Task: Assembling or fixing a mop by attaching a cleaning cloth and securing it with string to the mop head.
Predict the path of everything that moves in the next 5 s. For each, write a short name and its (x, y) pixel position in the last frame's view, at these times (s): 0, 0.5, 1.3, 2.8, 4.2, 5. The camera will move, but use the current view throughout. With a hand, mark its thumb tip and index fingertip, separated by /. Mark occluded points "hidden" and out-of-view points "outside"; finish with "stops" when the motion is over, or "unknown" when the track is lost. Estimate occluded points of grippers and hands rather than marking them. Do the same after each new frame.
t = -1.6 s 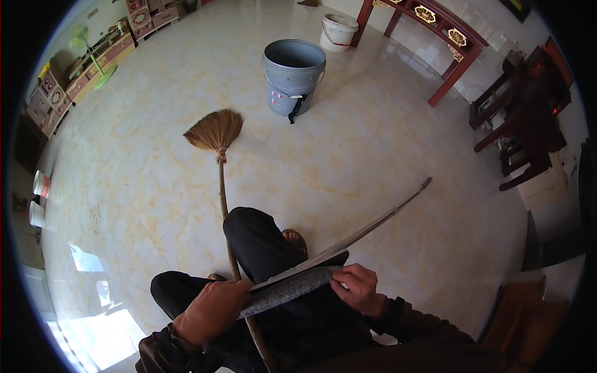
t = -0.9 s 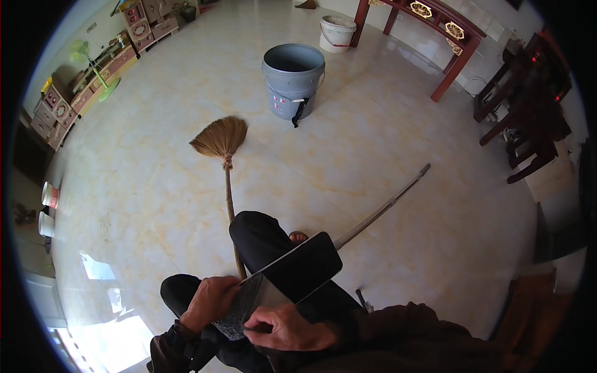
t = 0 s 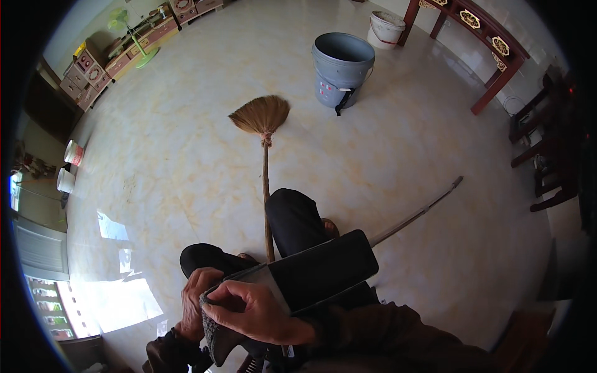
flat mop with metal handle: (319, 270) (315, 261) (319, 284) (312, 277) (297, 270) (292, 278)
dirty dark gray mop pad: (244, 283) (241, 290) (233, 297) (254, 270) (182, 248) (254, 167)
left hand: (222, 290)/(219, 276) (260, 313)/(253, 297) (256, 315)/(254, 299) (272, 302)/(266, 285) (202, 270)/(207, 255) (205, 258)/(217, 250)
right hand: (207, 309)/(208, 300) (191, 317)/(192, 306) (280, 263)/(298, 262) (289, 251)/(305, 250) (298, 233)/(305, 232) (270, 164)/(276, 175)

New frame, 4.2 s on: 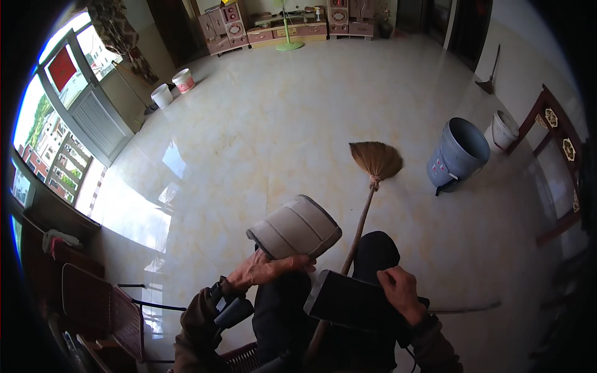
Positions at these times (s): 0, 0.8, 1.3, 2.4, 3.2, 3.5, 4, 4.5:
flat mop with metal handle: (356, 301) (368, 304) stops
dirty dark gray mop pad: (295, 230) (384, 207) (402, 219) (449, 233) (444, 204) (426, 204) (412, 223) (420, 239)
left hand: (303, 258)/(310, 249) (313, 250)/(315, 249) (324, 269)/(322, 257) (314, 278)/(325, 291) (298, 279)/(319, 286) (296, 265)/(306, 265) (336, 249)/(331, 237) (363, 265)/(367, 255)
right hand: (380, 273)/(384, 276) (404, 210)/(401, 221) (444, 214)/(431, 212) (474, 235)/(467, 238) (468, 209)/(460, 211) (460, 205)/(453, 205) (461, 217)/(443, 202) (460, 217)/(442, 204)

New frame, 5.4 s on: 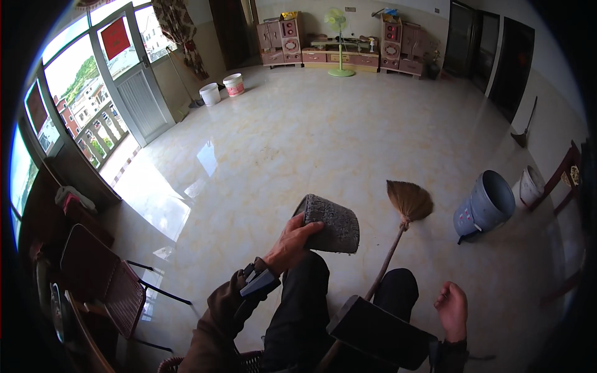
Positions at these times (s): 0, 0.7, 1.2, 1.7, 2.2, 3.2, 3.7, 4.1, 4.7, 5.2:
flat mop with metal handle: (384, 334) (384, 334) (384, 334) (384, 334) (385, 337) (373, 335) (375, 325) (363, 321) (372, 316) (382, 317)
dirty dark gray mop pad: (329, 225) (271, 279) (260, 172) (274, 170) stops
left hand: (324, 226)/(330, 215) (271, 280)/(266, 273) (259, 193)/(244, 199) (353, 277)/(351, 270) (355, 281)/(365, 291) (349, 311)/(350, 308) (335, 284)/(337, 285) (317, 287)/(325, 281) (313, 273)/(321, 271) (320, 283)/(324, 270)
right hand: (455, 286)/(449, 286) (454, 308)/(450, 308) (453, 304)/(449, 306) (449, 310)/(445, 311) (465, 329)/(458, 328) (439, 348)/(429, 351) (429, 336)/(419, 338) (439, 348)/(428, 347) (451, 361)/(444, 358) (463, 370)/(456, 366)

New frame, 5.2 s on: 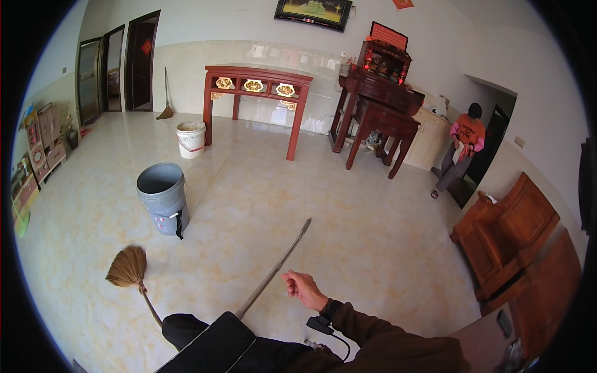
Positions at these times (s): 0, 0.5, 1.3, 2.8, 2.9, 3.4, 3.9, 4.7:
flat mop with metal handle: (215, 347) (217, 346) (215, 347) (212, 357) (213, 360) outside stops
clean blue-gray mop pad with white backing: hidden hidden hidden (329, 213) (311, 232) (216, 300) (220, 341) (220, 346)
left hand: outside outside outside outside outside (178, 365)/(167, 352) (184, 356)/(181, 341) outside
right hand: (291, 272)/(284, 279) (315, 262)/(311, 265) (361, 229)/(355, 232) (333, 219)/(327, 219) (316, 231)/(307, 232) (239, 320)/(245, 332) (252, 356)/(246, 358) (199, 348)/(212, 357)

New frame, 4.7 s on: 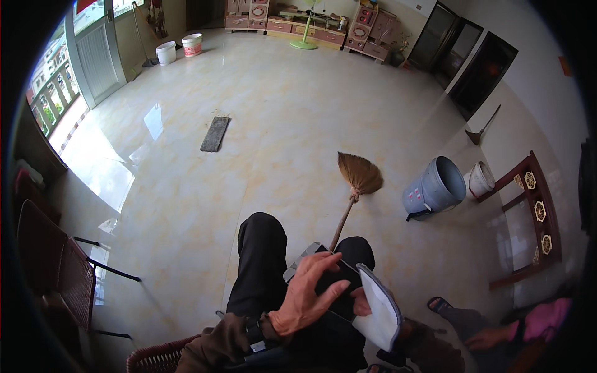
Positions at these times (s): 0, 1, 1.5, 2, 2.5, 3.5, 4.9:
flat mop with metal handle: (326, 278) (343, 282) (341, 288) (350, 324) (350, 324) (350, 324) outside
clean blue-gray mop pad with white backing: (379, 308) (418, 286) (385, 274) (396, 261) (350, 253) (396, 324) (396, 372)
left hand: (341, 281)/(335, 254) (317, 292)/(306, 296) (314, 294)/(310, 293) (321, 292)/(297, 246) (353, 266)/(340, 225) (395, 355)/(406, 319) outside
right hand: (371, 289)/(359, 300) (410, 271)/(397, 282) (392, 249)/(393, 260) (395, 245)/(380, 252) (357, 254)/(355, 249) (371, 363)/(405, 328) outside/(409, 366)

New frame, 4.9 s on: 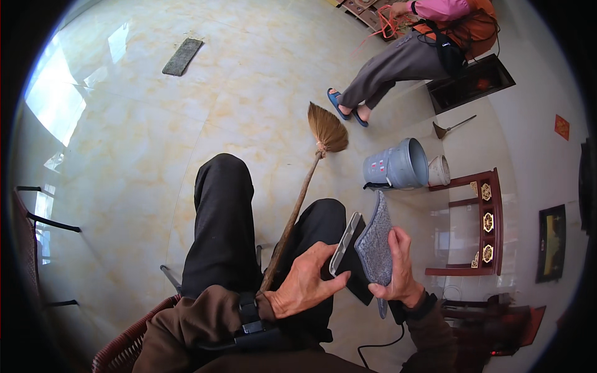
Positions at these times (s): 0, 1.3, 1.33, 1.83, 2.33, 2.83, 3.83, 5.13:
flat mop with metal handle: (351, 256) (386, 240) (383, 236) (374, 234) (382, 239) (397, 230) (403, 227) (402, 224)
clean blue-gray mop pad with white backing: (376, 247) (447, 259) (449, 261) (455, 288) (422, 223) (422, 214) (423, 211) (416, 207)
left hand: (348, 277)/(341, 252) (384, 280)/(370, 191) (382, 274)/(365, 187) (363, 259)/(338, 179) (386, 282)/(364, 187) (410, 275)/(377, 178) (414, 277)/(383, 180) (416, 266)/(377, 171)
right hand: (368, 287)/(392, 231) (437, 280)/(459, 248) (442, 278)/(467, 248) (473, 286)/(483, 272) (424, 270)/(437, 210) (427, 259)/(425, 203) (414, 255)/(419, 205) (425, 256)/(414, 227)

